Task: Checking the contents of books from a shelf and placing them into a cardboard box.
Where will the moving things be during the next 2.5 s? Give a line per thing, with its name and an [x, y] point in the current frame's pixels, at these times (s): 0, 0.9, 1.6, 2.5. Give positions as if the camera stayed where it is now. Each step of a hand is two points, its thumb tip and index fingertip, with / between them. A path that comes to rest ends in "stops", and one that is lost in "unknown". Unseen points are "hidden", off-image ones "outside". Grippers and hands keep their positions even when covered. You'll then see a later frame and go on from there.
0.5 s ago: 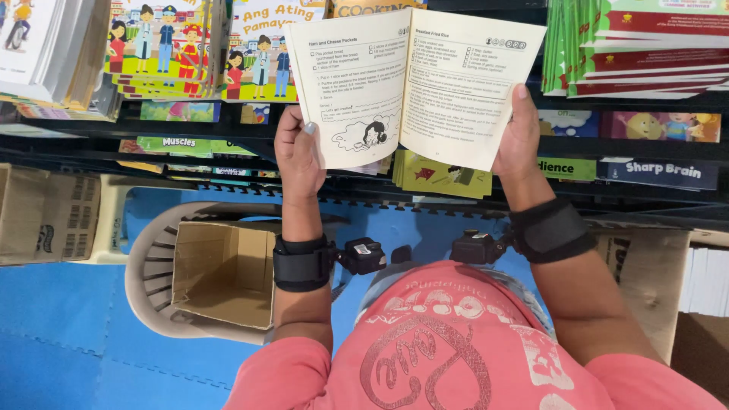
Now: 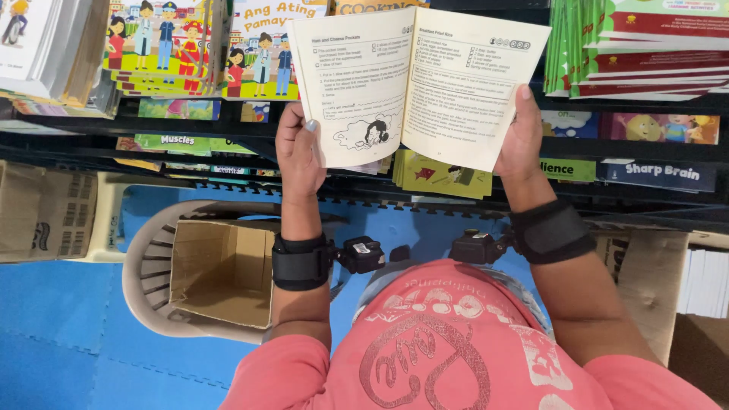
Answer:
orange paperback cookbook: [410, 89] [431, 77] [430, 108] [450, 130]
left hand: [313, 125]/[315, 110] [434, 155]/[422, 127] [370, 120]/[368, 122] [441, 154]/[435, 131]
right hand: [525, 86]/[485, 64] [448, 135]/[438, 84] [491, 113]/[505, 75] [436, 169]/[476, 66]

